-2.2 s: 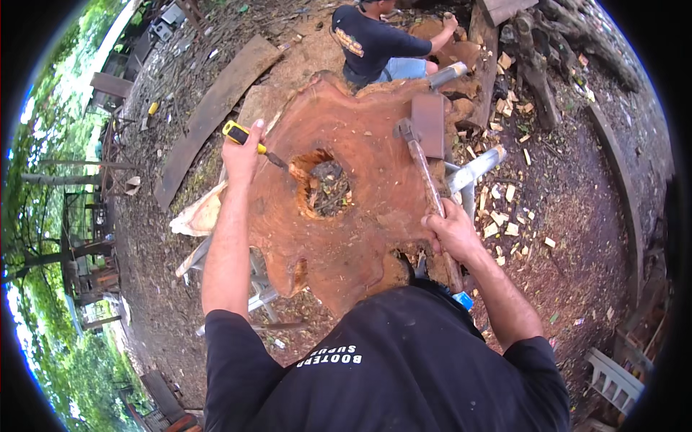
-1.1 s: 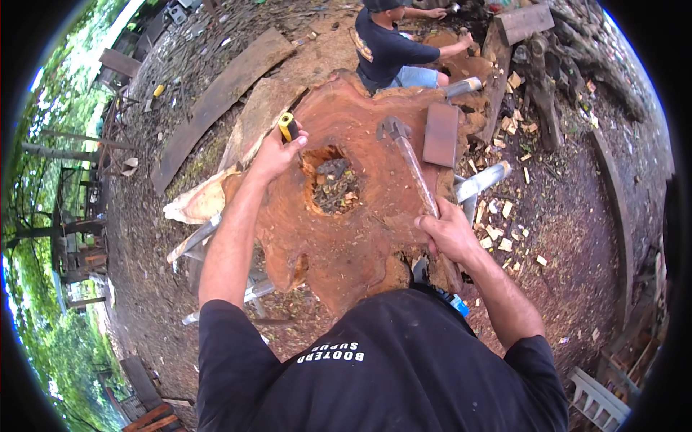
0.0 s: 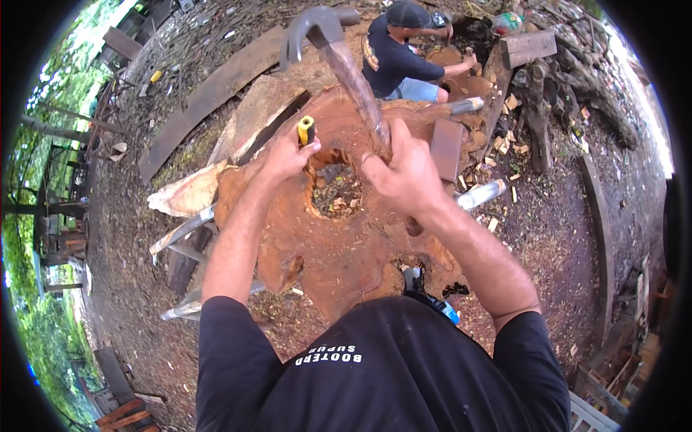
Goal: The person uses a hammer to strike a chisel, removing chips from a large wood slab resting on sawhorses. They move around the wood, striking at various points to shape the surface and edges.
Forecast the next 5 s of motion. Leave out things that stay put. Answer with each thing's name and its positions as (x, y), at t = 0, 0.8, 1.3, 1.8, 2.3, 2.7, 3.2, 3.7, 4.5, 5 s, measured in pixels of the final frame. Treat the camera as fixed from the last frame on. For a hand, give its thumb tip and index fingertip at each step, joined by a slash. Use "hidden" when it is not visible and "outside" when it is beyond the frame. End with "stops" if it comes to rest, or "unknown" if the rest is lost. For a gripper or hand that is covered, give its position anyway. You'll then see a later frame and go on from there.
yellow and black chisel: (308, 138) (312, 139) (309, 140) (309, 144) (309, 145) (308, 164) (304, 150) (243, 129) (299, 277) (308, 294)
claw hammer with wooden handle: (364, 108) (363, 139) (356, 141) (352, 135) (350, 143) (351, 168) (381, 163) (417, 192) (429, 243) (421, 256)
left hand: (316, 141)/(311, 130) (323, 143)/(319, 134) (317, 147)/(313, 136) (319, 150)/(315, 139) (319, 150)/(316, 140) (317, 170)/(313, 158) (310, 152)/(308, 140) (258, 117)/(249, 112) (312, 278)/(301, 269) (320, 296)/(310, 287)
right hand: (368, 155)/(385, 145) (375, 171)/(390, 162) (371, 166)/(385, 155) (368, 166)/(383, 156) (360, 175)/(375, 163) (364, 195)/(378, 183) (383, 194)/(397, 188) (417, 229)/(428, 220) (425, 270)/(438, 258) (412, 278)/(426, 266)

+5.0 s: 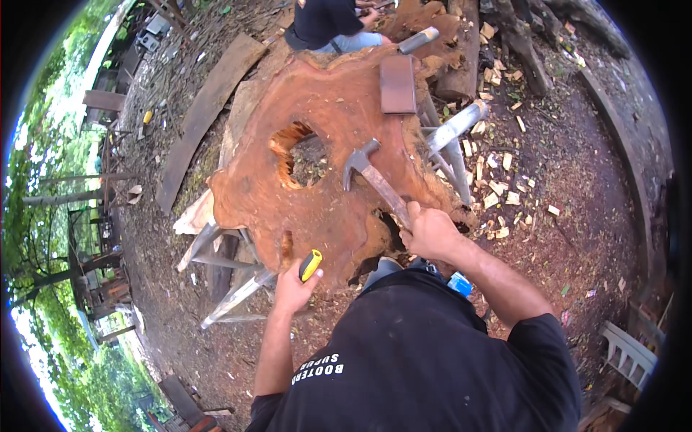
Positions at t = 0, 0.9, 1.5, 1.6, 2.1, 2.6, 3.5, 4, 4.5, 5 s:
yellow and black chisel: (307, 270) (265, 284) (330, 276) (357, 286) (319, 321) (328, 275) (323, 237) stops
claw hammer with wooden handle: (394, 201) (421, 286) (413, 247) (405, 224) (406, 210) stops
phone in brown case: (397, 84) (397, 84) (397, 84) (397, 84) (397, 84) (399, 72) (357, 266) (355, 325) (377, 356) (384, 358)
left hand: (319, 269)/(309, 262) (257, 278)/(266, 270) (347, 280)/(339, 276) (373, 294)/(359, 277) (328, 325)/(317, 312) (323, 280)/(337, 269) (349, 263)/(326, 231) (374, 306)/(360, 284) (391, 328)/(395, 319) (383, 330)/(396, 324)
right hand: (404, 229)/(417, 213) (427, 293)/(435, 284) (431, 259)/(440, 242) (421, 233)/(431, 217) (391, 119)/(405, 101) (387, 91)/(413, 72) (413, 270)/(390, 241) (425, 280)/(426, 266) (464, 269)/(466, 264) (430, 289)/(429, 286)

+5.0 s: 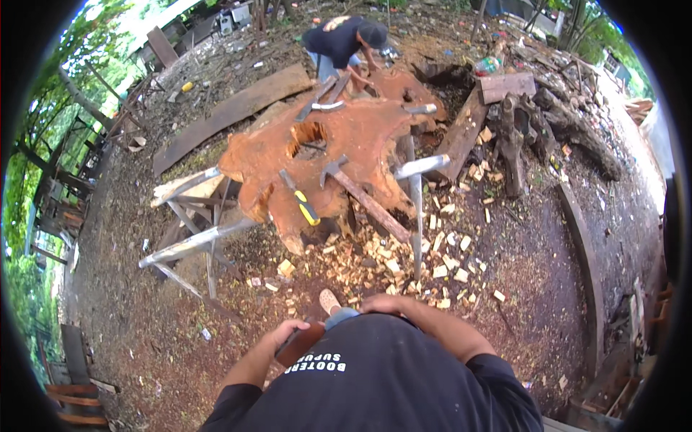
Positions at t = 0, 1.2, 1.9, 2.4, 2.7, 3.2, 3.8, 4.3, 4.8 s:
left hand: (307, 323)/(320, 327) (330, 331)/(332, 329) (325, 327)/(324, 328) (301, 305)/(295, 307) (265, 291)/(264, 297) (237, 280)/(238, 282) (257, 280)/(259, 283) (268, 297)/(270, 303) (258, 282)/(256, 278)
right hand: (362, 308)/(362, 309) (428, 300)/(428, 304) (420, 312)/(422, 317) (420, 318)/(419, 318) (418, 319)/(417, 319) (416, 306)/(414, 306) (408, 313)/(407, 317) (448, 291)/(445, 297) (455, 256)/(456, 258)

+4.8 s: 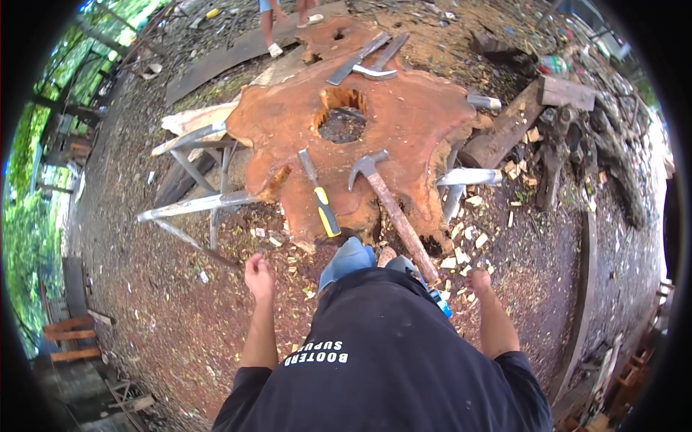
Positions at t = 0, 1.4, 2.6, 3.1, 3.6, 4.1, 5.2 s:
yellow and black chisel: (320, 193) (242, 210) (303, 205) (296, 202) (298, 198) stops
claw hammer with wooden handle: (396, 214) (410, 239) (413, 262) (357, 205) (354, 199) (349, 188) (382, 161)
left hand: (263, 258)/(261, 253) (265, 201)/(255, 182) (326, 199)/(305, 173) (323, 198)/(303, 170) (321, 192)/(303, 167) (321, 190)/(303, 168) (325, 194)/(308, 171)
right hand: (469, 268)/(469, 270) (400, 267)/(407, 249) (405, 273)/(420, 241) (356, 214)/(375, 195) (360, 200)/(371, 176) (356, 193)/(365, 166) (344, 173)/(356, 138)

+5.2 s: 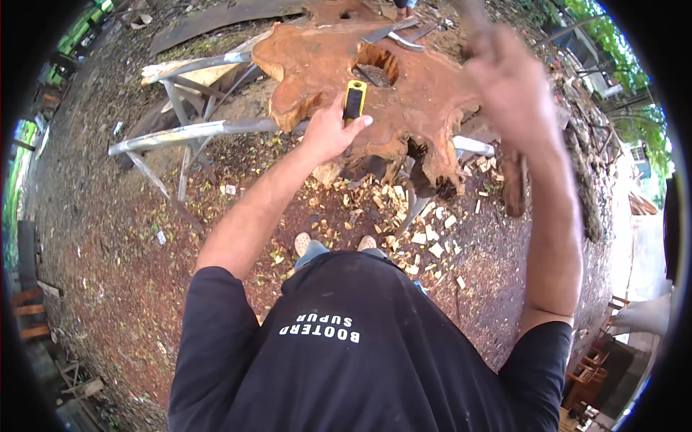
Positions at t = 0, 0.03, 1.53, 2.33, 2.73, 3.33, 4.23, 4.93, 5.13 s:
yellow and black chisel: (353, 110) (353, 109) (355, 115) (353, 118) (350, 122) (352, 119) (344, 124) (364, 181) (371, 199)
claw hammer with wooden handle: (495, 70) (517, 72) (436, 96) (490, 70) (468, 80) (454, 80) (502, 92) (473, 118) (476, 117)
left hand: (371, 117)/(350, 98) (372, 117)/(351, 98) (369, 124)/(353, 109) (370, 126)/(359, 114) (366, 131)/(356, 117) (369, 129)/(360, 117) (361, 131)/(357, 122) (396, 148)/(380, 165) (411, 224)/(396, 229)
right hand: (464, 70)/(468, 56) (481, 54)/(485, 39) (437, 100)/(443, 88) (452, 86)/(465, 65) (454, 86)/(464, 71) (443, 104)/(460, 91) (480, 84)/(480, 82) (451, 124)/(453, 121) (454, 126)/(455, 123)

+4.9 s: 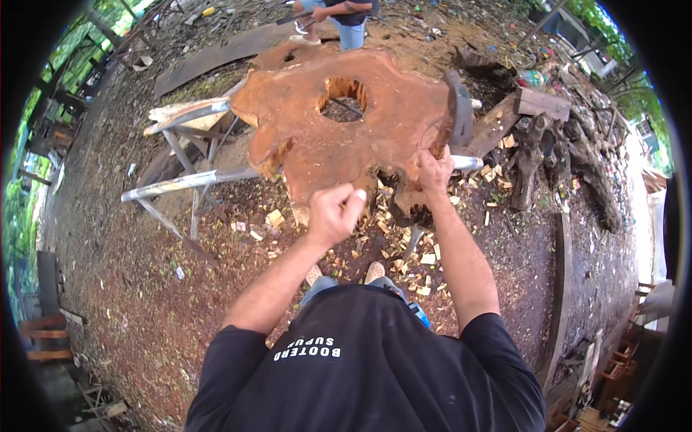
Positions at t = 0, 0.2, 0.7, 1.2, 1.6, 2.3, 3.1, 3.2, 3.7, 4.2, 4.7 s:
yellow and black chisel: (334, 221) (341, 238) (316, 212) (301, 180) (327, 176) (326, 192) (332, 184) (333, 184) (336, 184) (364, 233) (318, 189)
claw hammer with wooden handle: (446, 135) (449, 133) (439, 134) (449, 201) (441, 276) (440, 269) (384, 224) (420, 209) (385, 221) (383, 242) (427, 274)
left hand: (355, 187)/(343, 206) (384, 257)/(369, 264) (329, 201)/(327, 205) (307, 159)/(307, 155) (333, 186)/(335, 162) (341, 199)/(333, 175) (345, 197)/(333, 171) (345, 198)/(331, 172) (346, 198)/(335, 171) (357, 236)/(361, 226) (338, 203)/(328, 185)
right hand: (423, 146)/(425, 142) (428, 147)/(429, 143) (419, 145)/(420, 144) (427, 214)/(428, 209) (419, 283)/(420, 277) (424, 292)/(427, 268) (383, 247)/(400, 236) (397, 252)/(417, 236) (378, 246)/(396, 237) (380, 259)/(393, 253) (415, 279)/(421, 278)

